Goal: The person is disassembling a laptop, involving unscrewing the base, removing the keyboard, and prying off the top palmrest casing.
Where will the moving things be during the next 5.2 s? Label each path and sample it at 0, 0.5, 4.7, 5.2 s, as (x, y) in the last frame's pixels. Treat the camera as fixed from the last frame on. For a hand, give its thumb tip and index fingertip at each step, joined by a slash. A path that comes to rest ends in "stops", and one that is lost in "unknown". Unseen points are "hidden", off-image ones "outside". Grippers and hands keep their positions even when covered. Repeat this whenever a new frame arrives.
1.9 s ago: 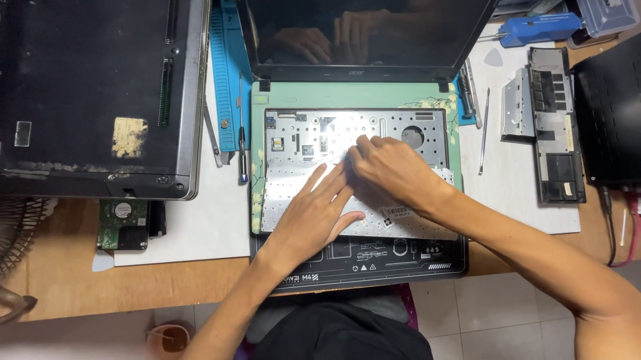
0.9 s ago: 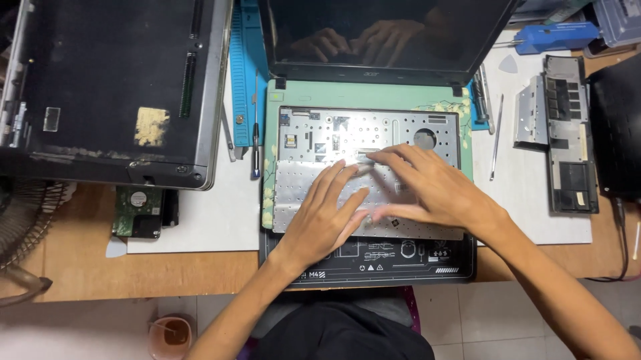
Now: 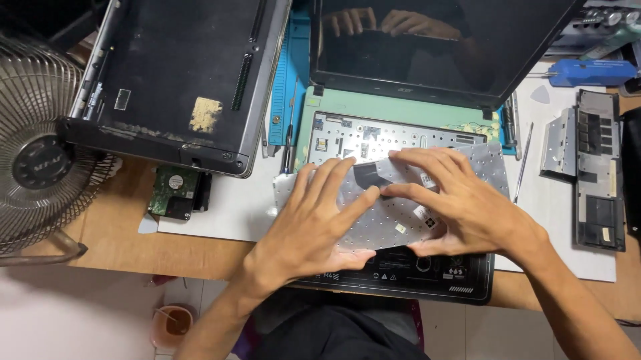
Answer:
silver-backed laptop keyboard: (391, 200) (227, 62) (170, 68) (170, 68)
left hand: (373, 257)/(376, 190) (242, 143)/(183, 109) (369, 171)/(365, 142) (342, 156)/(365, 137)
right hand: (406, 256)/(384, 191) (258, 86)/(228, 71) (610, 221)/(633, 242) (536, 48)/(552, 59)

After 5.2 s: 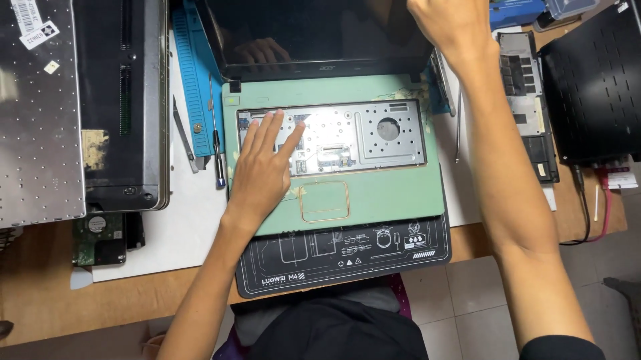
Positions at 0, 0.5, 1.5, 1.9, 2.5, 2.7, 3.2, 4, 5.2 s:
black and silver precision screwdriver: (439, 85) (439, 85) (465, 73) (460, 121) (334, 164) (331, 166) (328, 167) (330, 159) (330, 162)
left hand: (283, 152)/(302, 127) (284, 160)/(303, 128) (293, 154)/(305, 132) (292, 154)/(305, 131) (292, 155)/(304, 132) (291, 156)/(304, 132) (293, 155)/(304, 132) (295, 154)/(304, 131) (309, 165)/(314, 156)

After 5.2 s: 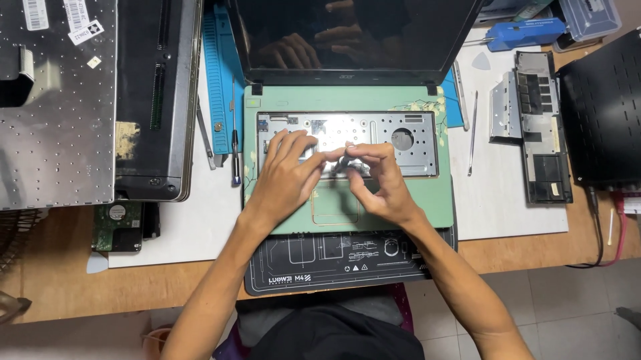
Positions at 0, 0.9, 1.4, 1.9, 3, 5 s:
left hand: (321, 165)/(326, 158) (323, 173)/(328, 168) (323, 173)/(328, 168) (326, 175)/(330, 172) (326, 176)/(330, 172) (312, 178)/(330, 172)

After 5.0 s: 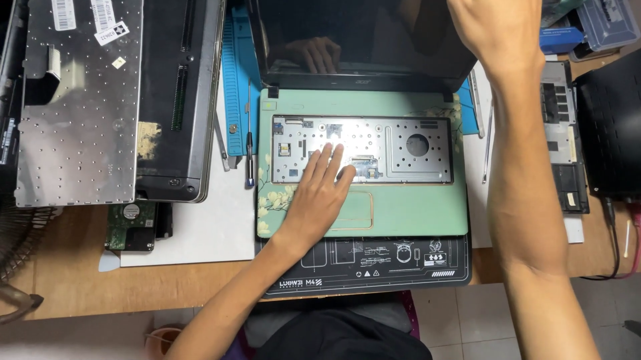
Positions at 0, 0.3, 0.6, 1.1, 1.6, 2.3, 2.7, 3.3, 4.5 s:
black and silver precision screwdriver: hidden hidden (455, 194) (420, 250) (416, 232) (455, 194) (433, 192) (539, 177) hidden
green Acer laptop with hinged screen: hidden hidden (393, 112) (392, 112) (392, 112) (392, 112) (392, 112) (399, 108) (373, 37)
left hand: (327, 181)/(346, 176) (331, 180)/(344, 179) (326, 181)/(346, 167) (382, 196)/(386, 199) (390, 189)/(398, 192) (389, 194)/(389, 196) (410, 215)/(395, 211) (395, 228)/(391, 187) (394, 225)/(390, 186)

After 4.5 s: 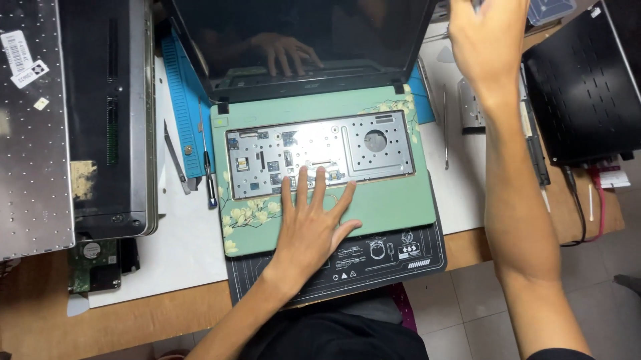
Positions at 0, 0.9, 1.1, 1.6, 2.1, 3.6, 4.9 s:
black and silver precision screwdriver: hidden (443, 130) (442, 130) (445, 135) (455, 143) (509, 202) (597, 243)
green floral palmrest casing: (322, 168) (322, 166) (324, 164) (326, 162) (334, 159) (361, 185) (574, 124)
left hand: (361, 224)/(352, 185) (394, 166)/(381, 147) (401, 163)/(383, 145) (401, 160)/(384, 145) (406, 156)/(389, 139) (246, 185)/(242, 186) (500, 21)/outside
right hand: outside/(436, 22) (417, 136)/(415, 140) (420, 130)/(417, 135) (421, 141)/(421, 149) (427, 147)/(419, 137) (475, 203)/(471, 186) (554, 221)/(587, 254)

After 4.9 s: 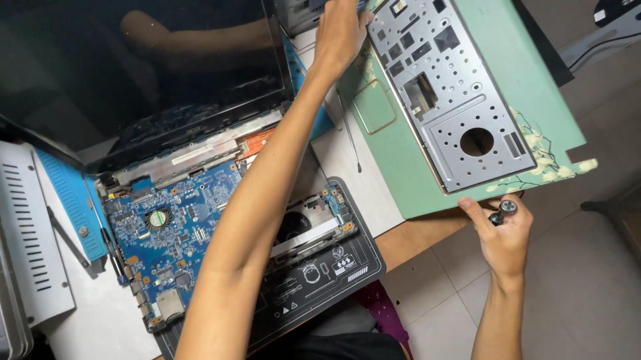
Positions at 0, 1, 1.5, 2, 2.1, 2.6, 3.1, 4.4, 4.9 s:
black and silver precision screwdriver: (503, 212) (544, 206) (362, 151) (283, 225) (283, 232) (288, 232) (290, 228) (365, 210) (366, 205)
green floral palmrest casing: (456, 100) (447, 96) (426, 104) (426, 104) (426, 104) (426, 104) (426, 104) hidden hidden
left hand: (365, 14)/outside (338, 46)/(345, 14) (336, 94)/(347, 75) (261, 249)/(264, 242) (258, 257)/(264, 249) (240, 257)/(279, 249) (259, 260)/(269, 250) (329, 193)/(319, 191) (328, 190)/(320, 193)
right hand: (463, 198)/(498, 225) (517, 184)/(518, 203) (353, 166)/(341, 148) (283, 232)/(278, 229) (283, 242)/(281, 239) (283, 249)/(285, 239) (282, 246)/(286, 239) (345, 219)/(350, 205) (341, 207)/(341, 197)

